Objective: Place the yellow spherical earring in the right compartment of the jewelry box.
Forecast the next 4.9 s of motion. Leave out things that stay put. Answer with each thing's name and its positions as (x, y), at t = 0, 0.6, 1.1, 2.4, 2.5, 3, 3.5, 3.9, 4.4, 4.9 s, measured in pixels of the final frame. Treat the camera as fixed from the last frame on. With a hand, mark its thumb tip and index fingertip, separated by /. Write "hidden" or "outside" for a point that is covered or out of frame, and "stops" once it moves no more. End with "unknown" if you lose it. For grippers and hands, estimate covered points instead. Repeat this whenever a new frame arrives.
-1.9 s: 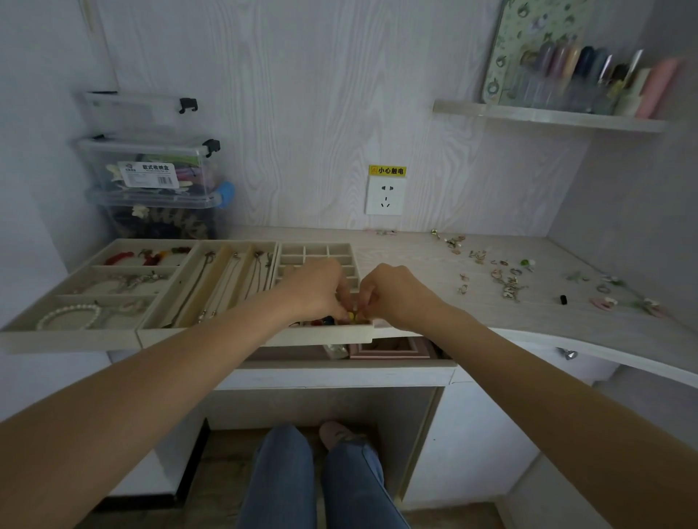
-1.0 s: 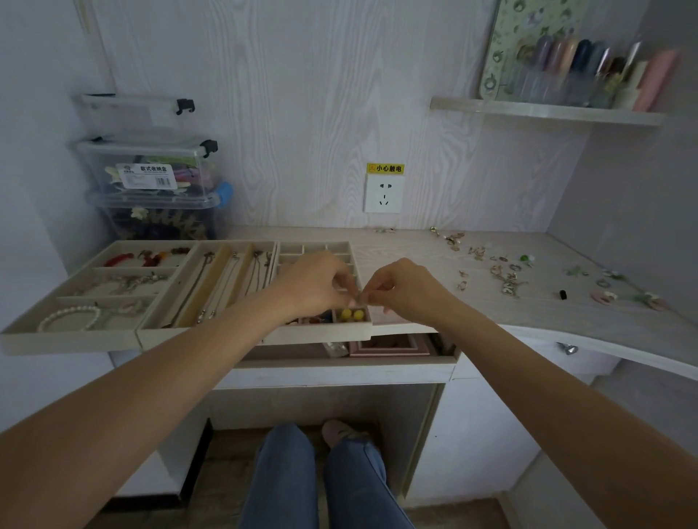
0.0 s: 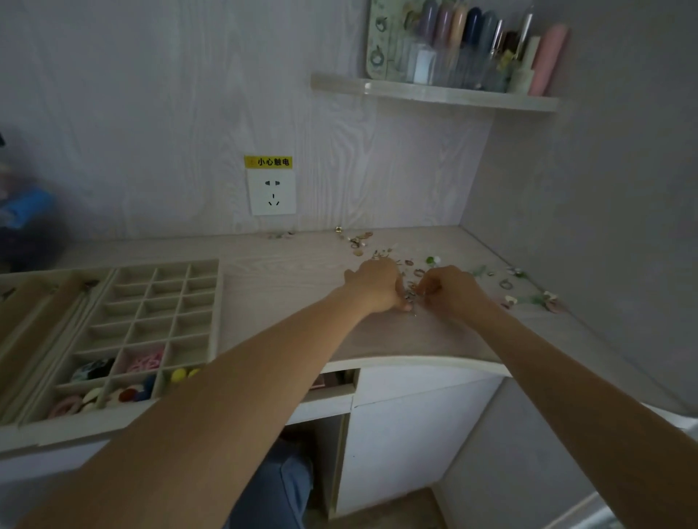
thin silver necklace: (410, 294) (404, 268) (413, 225) (157, 207) (87, 223) outside outside outside outside outside
left hand: (412, 305)/(403, 295) (376, 273)/(384, 265) (411, 241)/(412, 237) (116, 168)/(110, 178) (58, 161)/(56, 174) outside outside outside outside outside
right hand: (425, 297)/(417, 292) (417, 253)/(413, 255) (426, 192)/(431, 180) (246, 215)/(237, 217) (196, 233)/(181, 225) outside outside outside (26, 207)/(24, 213) (54, 262)/(55, 266)

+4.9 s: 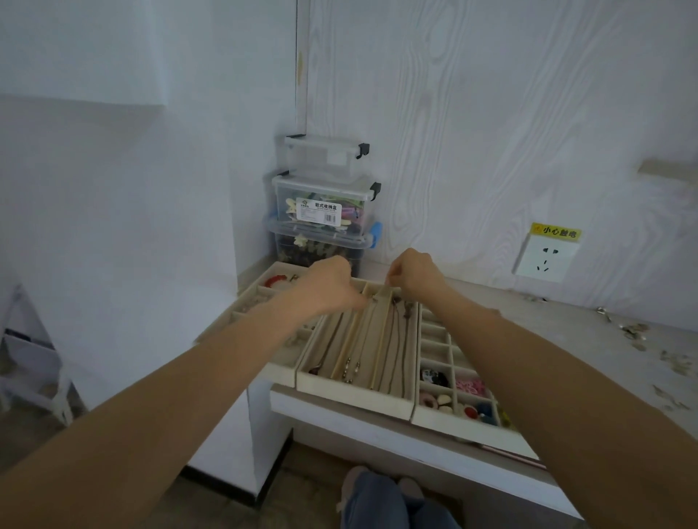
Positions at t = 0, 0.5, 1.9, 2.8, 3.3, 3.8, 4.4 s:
thin silver necklace: (377, 296) (370, 311) (377, 320) (372, 328) (377, 332) (378, 325) (377, 356)
left hand: (361, 301)/(347, 301) (361, 329)/(355, 327) (368, 342)/(372, 346) (366, 357)/(361, 361) (362, 353)/(355, 370) (363, 352)/(359, 360) (406, 308)/(392, 315)
right hand: (392, 279)/(388, 281) (383, 280)/(385, 275) (386, 293)/(390, 293) (387, 295)/(385, 291) (387, 301)/(387, 299) (387, 298)/(387, 298) (436, 278)/(428, 280)

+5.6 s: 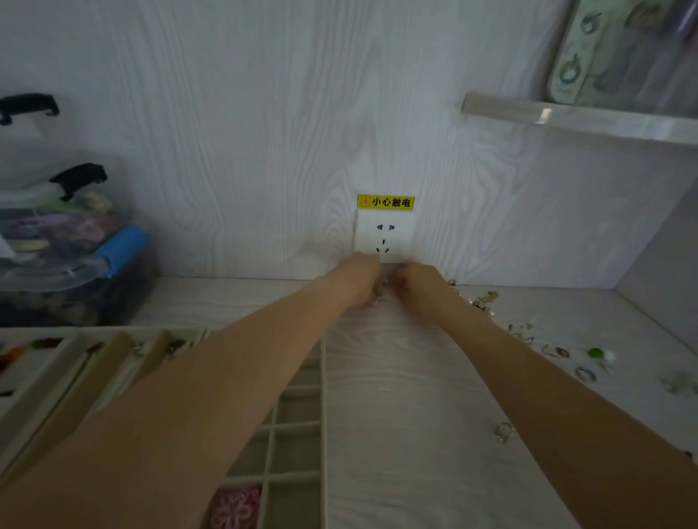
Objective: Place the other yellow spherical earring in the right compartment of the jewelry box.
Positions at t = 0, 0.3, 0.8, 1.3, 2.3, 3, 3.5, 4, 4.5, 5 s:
thin dangling chain earring: (385, 284) (381, 288) (392, 310) (348, 309) (266, 440) (263, 479) (250, 483) (280, 493) (281, 478) (282, 488)
left hand: (378, 298)/(379, 290) (372, 309)/(368, 301) (386, 277)/(383, 280) (350, 283)/(356, 293) (261, 371)/(268, 365) (255, 412)/(259, 408) (228, 397)/(241, 419) (258, 438)/(276, 487) (259, 426)/(265, 456) (267, 442)/(274, 474)
right hand: (403, 282)/(392, 287) (392, 288)/(376, 289) (405, 294)/(387, 281) (355, 313)/(353, 318) (277, 436)/(274, 444) (279, 470)/(284, 480) (281, 481)/(279, 491) (312, 479)/(300, 483) (310, 477)/(295, 466) (298, 488)/(299, 484)

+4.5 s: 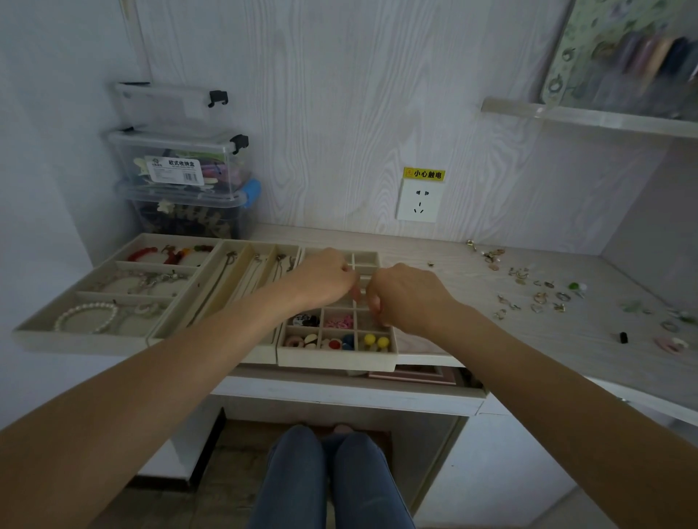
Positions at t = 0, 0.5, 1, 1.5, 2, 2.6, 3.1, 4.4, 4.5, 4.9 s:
thin dangling chain earring: (368, 301) (370, 303) (374, 311) (375, 312) (373, 302) (359, 272) (372, 273) (372, 316) (372, 317) (375, 320)
left hand: (356, 274)/(355, 297) (361, 281)/(361, 305) (368, 300)/(363, 311) (371, 307)/(360, 320) (368, 291)/(368, 305) (356, 274)/(378, 268) (372, 281)/(376, 275) (370, 321)/(370, 318) stops
right hand: (383, 304)/(372, 302) (378, 303)/(375, 311) (372, 310)/(382, 313) (384, 311)/(398, 320) (379, 302)/(383, 312) (369, 267)/(363, 254) (374, 269)/(371, 263) (381, 307)/(379, 315) (383, 308)/(385, 317) (384, 305)/(375, 311)

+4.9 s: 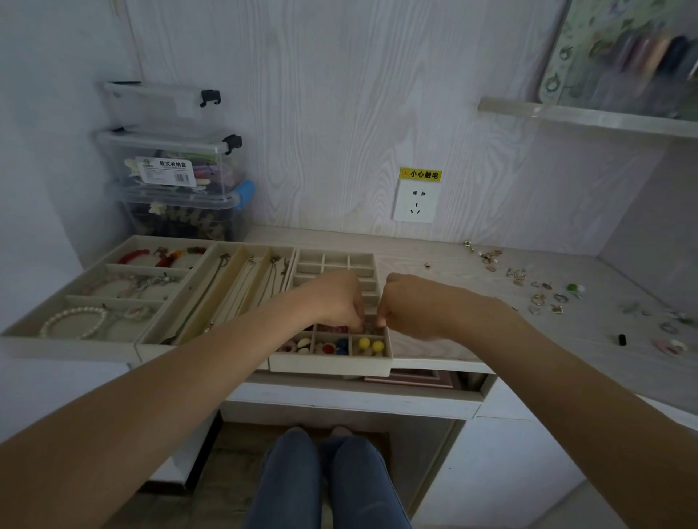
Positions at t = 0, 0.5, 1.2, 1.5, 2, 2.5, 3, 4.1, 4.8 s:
left hand: (364, 325)/(364, 321) (361, 309)/(354, 317) (363, 302)/(364, 305) (357, 308)/(361, 309) (359, 312)/(357, 305) (375, 318)/(373, 313) (384, 322)/(377, 313) (372, 316)/(362, 307) (362, 310)/(363, 311)
right hand: (379, 308)/(371, 314) (385, 304)/(374, 314) (382, 308)/(379, 318) (386, 301)/(383, 312) (379, 307)/(385, 316) (383, 299)/(385, 297) (386, 323)/(381, 301) (386, 316)/(380, 301) (385, 315)/(379, 302)

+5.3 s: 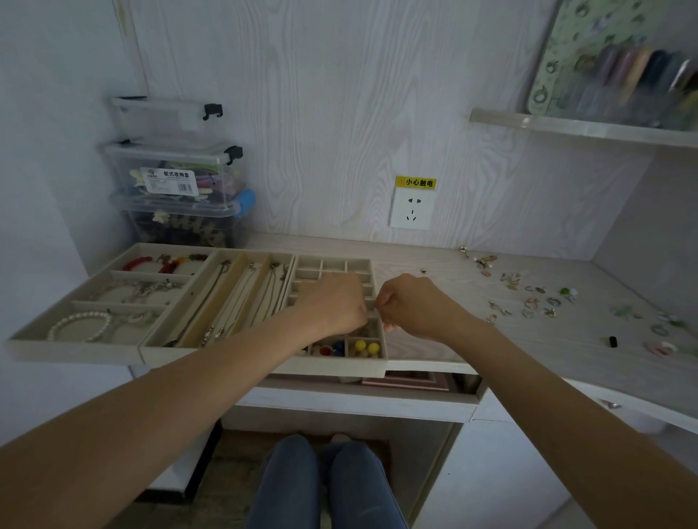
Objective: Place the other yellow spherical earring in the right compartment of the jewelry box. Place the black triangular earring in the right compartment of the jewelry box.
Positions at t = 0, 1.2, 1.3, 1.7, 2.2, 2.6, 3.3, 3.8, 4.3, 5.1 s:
small stud earring: (423, 272) (420, 266) (415, 262) (369, 246) (320, 245) (302, 255) (306, 261) (312, 264) hidden hidden
left hand: (362, 312)/(359, 317) (418, 269)/(413, 268) (414, 264)/(412, 263) (372, 252)/(375, 244) (289, 234)/(297, 237) (285, 237)/(294, 238) (292, 245)/(301, 246) stops
right hand: (384, 305)/(378, 312) (422, 266)/(421, 271) (417, 260)/(415, 262) (372, 245)/(369, 246) (320, 249)/(322, 246) (302, 256)/(300, 257) (305, 263)/(301, 261) (313, 257)/(314, 254) (310, 255)/(313, 253) (307, 252)/(312, 254)

